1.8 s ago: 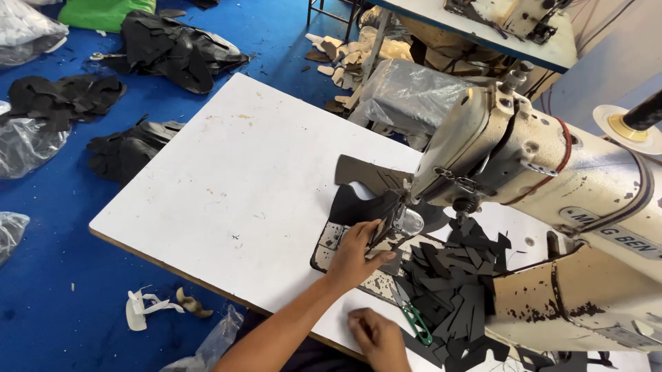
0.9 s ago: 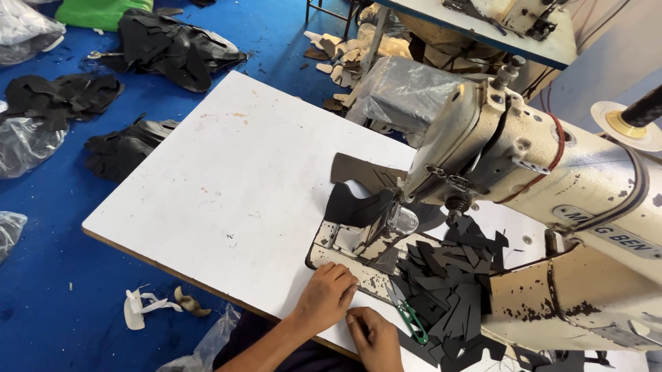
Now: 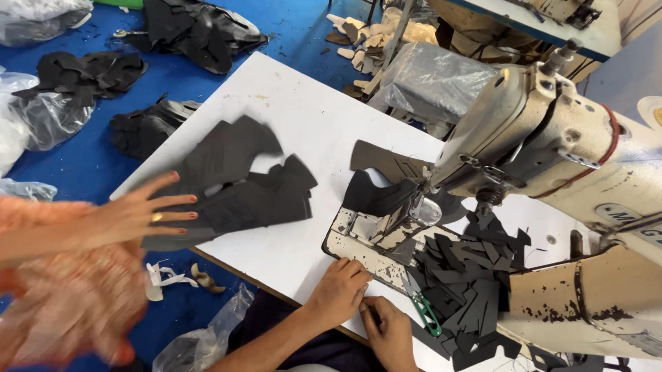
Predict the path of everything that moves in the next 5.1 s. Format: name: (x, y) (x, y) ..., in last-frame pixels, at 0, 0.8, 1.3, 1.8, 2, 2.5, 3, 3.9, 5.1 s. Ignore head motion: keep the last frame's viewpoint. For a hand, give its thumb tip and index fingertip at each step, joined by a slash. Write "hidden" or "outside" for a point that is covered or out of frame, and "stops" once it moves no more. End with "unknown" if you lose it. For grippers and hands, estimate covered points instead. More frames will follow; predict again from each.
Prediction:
stack of black shoe uppers: (217, 196) (217, 180) (250, 229) (240, 231) (239, 227) (235, 189) (221, 133) (204, 171) (214, 175)
left hand: (364, 289)/(367, 282) (286, 211)/(297, 156) (269, 158)/(209, 140) (209, 303)/(257, 233) (212, 289)/(275, 246) (241, 231)/(272, 175) (217, 159)/(214, 103) (248, 179)/(219, 139) (315, 329)/(329, 308)
right hand: (363, 307)/(365, 304) (364, 301)/(367, 297) (362, 304)/(365, 299) (361, 308)/(364, 305) (361, 308)/(364, 304) (354, 309)/(357, 306) (354, 311)/(356, 307) (351, 317)/(354, 315) (438, 244)/(445, 242)

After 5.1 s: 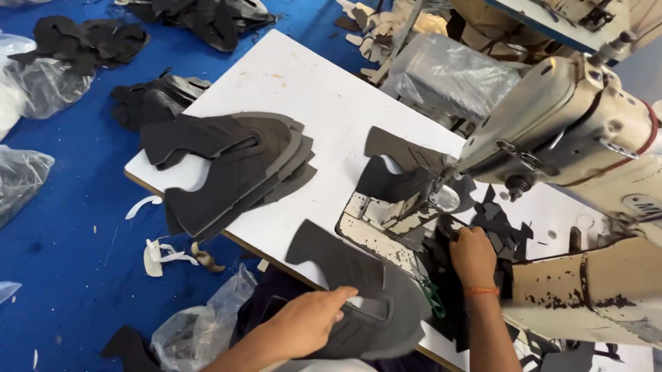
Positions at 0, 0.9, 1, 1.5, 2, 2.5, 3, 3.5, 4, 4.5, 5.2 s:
black shoe upper: (367, 295) (440, 239) (435, 235) (455, 250) (443, 285) (436, 290) (427, 293) (433, 294) (443, 300) (446, 298) (532, 302)
small black trim piece: hidden (404, 293) (406, 292) (413, 265) (425, 300) (428, 306) (421, 308) (423, 310) (440, 320) (438, 311) (487, 309)
left hand: (335, 315)/(349, 295) (400, 276)/(404, 260) (400, 270)/(408, 254) (413, 277)/(416, 253) (420, 312)/(431, 276) (413, 314)/(422, 292) (412, 315)/(414, 305) (413, 318)/(414, 304) (425, 325)/(425, 319) (427, 312)/(427, 300) (475, 313)/(475, 302)
right hand: (453, 241)/(459, 239) (429, 315)/(392, 311) (426, 311)/(388, 306) (489, 322)/(489, 301) (425, 316)/(443, 297) (432, 321)/(446, 314) (427, 323)/(438, 311) (428, 324)/(440, 311) (451, 351)/(463, 319) (446, 324)/(458, 320) (495, 322)/(515, 317)

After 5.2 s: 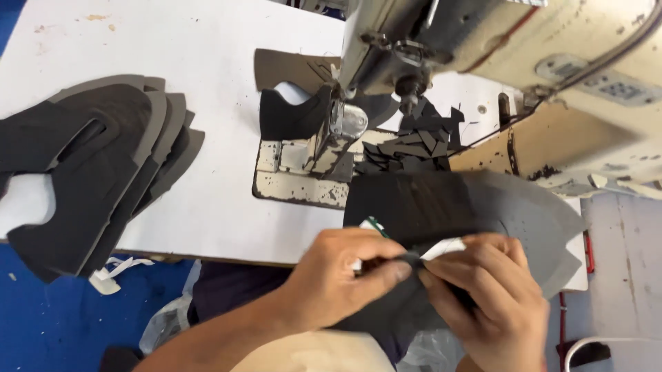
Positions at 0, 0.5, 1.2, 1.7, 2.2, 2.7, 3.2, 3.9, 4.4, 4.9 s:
black shoe upper: (455, 238) (341, 151) (343, 150) (356, 148) (346, 145) (352, 132) (354, 131) (329, 123) (327, 112) (324, 116)
small black trim piece: (412, 260) (329, 159) (329, 159) (326, 158) (328, 154) (330, 147) (335, 140) (331, 124) (333, 111) (331, 112)
left hand: (400, 270)/(400, 255) (329, 130)/(330, 133) (328, 125)/(331, 127) (331, 137)/(328, 129) (335, 134)/(330, 130) (334, 131)/(331, 124) (335, 146)/(328, 141) (331, 126)/(337, 110) (338, 116)/(337, 106) (338, 119)/(336, 105)
right hand: (423, 271)/(438, 263) (353, 154)/(352, 130) (352, 151)/(347, 129) (546, 183)/(578, 192) (340, 164)/(350, 149) (339, 162)/(354, 140) (352, 165)/(358, 137) (353, 144)/(357, 129) (356, 130)/(362, 119) (356, 135)/(363, 125)

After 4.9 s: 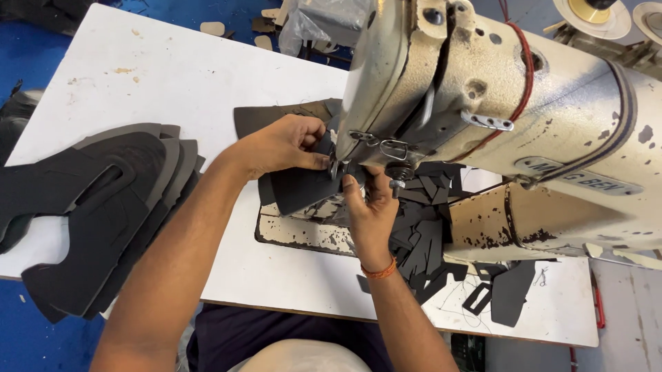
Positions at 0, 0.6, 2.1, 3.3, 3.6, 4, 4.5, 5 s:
black shoe upper: (288, 113) (288, 113) (288, 113) (245, 216) (255, 218) (196, 98) (253, 82) (253, 82)
black shoe upper: (316, 165) (312, 130) (303, 143) (278, 159) (278, 159) (278, 159) (275, 134) (238, 235)
green thread snips: hidden hidden (364, 275) (257, 198) (294, 235) (326, 260) (331, 264) (331, 264)
left hand: (330, 166)/(329, 152) (324, 161)/(313, 156) (278, 166)/(279, 160) (233, 209)/(231, 211) (254, 213)/(233, 197) (267, 150)/(267, 145) (282, 173)/(287, 180) (325, 218)/(315, 182)
right hand: (349, 180)/(355, 170) (340, 211)/(353, 181) (373, 290)/(369, 274) (252, 215)/(267, 210) (290, 251)/(301, 240) (336, 271)/(339, 257) (352, 219)/(355, 200) (352, 198)/(349, 183)

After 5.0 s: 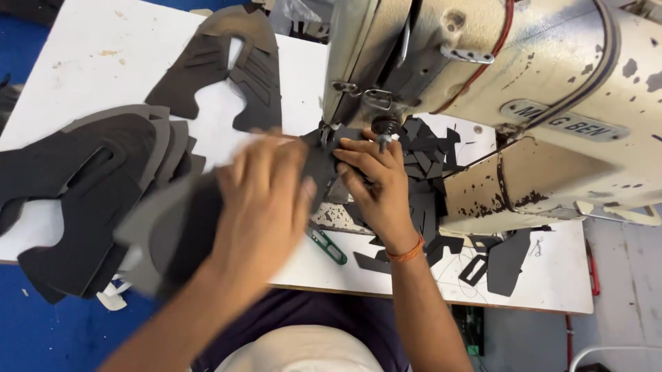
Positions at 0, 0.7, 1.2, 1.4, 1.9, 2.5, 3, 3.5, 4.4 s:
black shoe upper: (228, 207) (287, 205) (285, 198) (284, 195) (282, 182) (276, 174) (259, 162) (246, 146) (272, 95)
small black trim piece: hidden (325, 178) (326, 174) (328, 171) (323, 161) (325, 156) (322, 154) (324, 149) hidden
left hand: (313, 187)/(301, 152) (321, 150)/(317, 152) (319, 146)/(321, 146) (322, 150)/(316, 147) (318, 132)/(320, 126) (320, 127)/(321, 102) (342, 215)/(336, 203) (320, 148)/(327, 165) (323, 126)/(331, 118)
right hand: (342, 170)/(339, 155) (341, 169)/(337, 152) (344, 167)/(342, 152) (350, 176)/(351, 165) (339, 175)/(336, 164) (337, 163)/(337, 154) (336, 163)/(337, 152) (339, 170)/(339, 157) (369, 183)/(358, 156)

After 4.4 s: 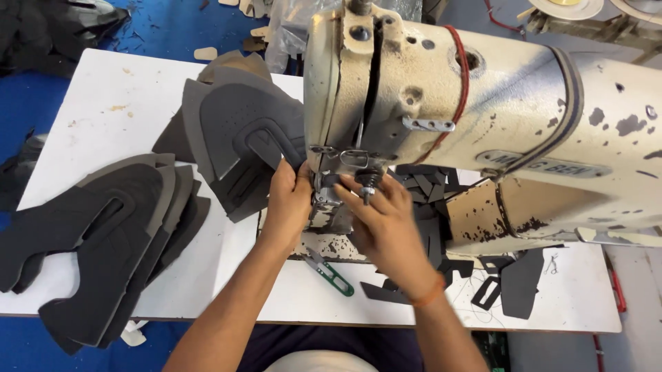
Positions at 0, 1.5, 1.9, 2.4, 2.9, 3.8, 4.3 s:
black shoe upper: (253, 139) (257, 156) stops
black shoe upper: hidden (82, 260) (83, 231) (262, 337) (311, 315) (241, 288) (277, 307)
small black trim piece: hidden hidden hidden hidden hidden (437, 246) (264, 336)
left hand: (310, 161)/(318, 151) (204, 213)/(198, 193) (159, 233)/(112, 213) outside/(247, 360) (259, 359)/(251, 335) (214, 311)/(210, 300) (252, 331)/(258, 320)
right hand: (360, 217)/(345, 192) (345, 287)/(349, 271) (345, 280)/(348, 268) (345, 332)/(350, 300) (376, 298)/(376, 270) (436, 243)/(441, 235) (267, 352)/(270, 326)

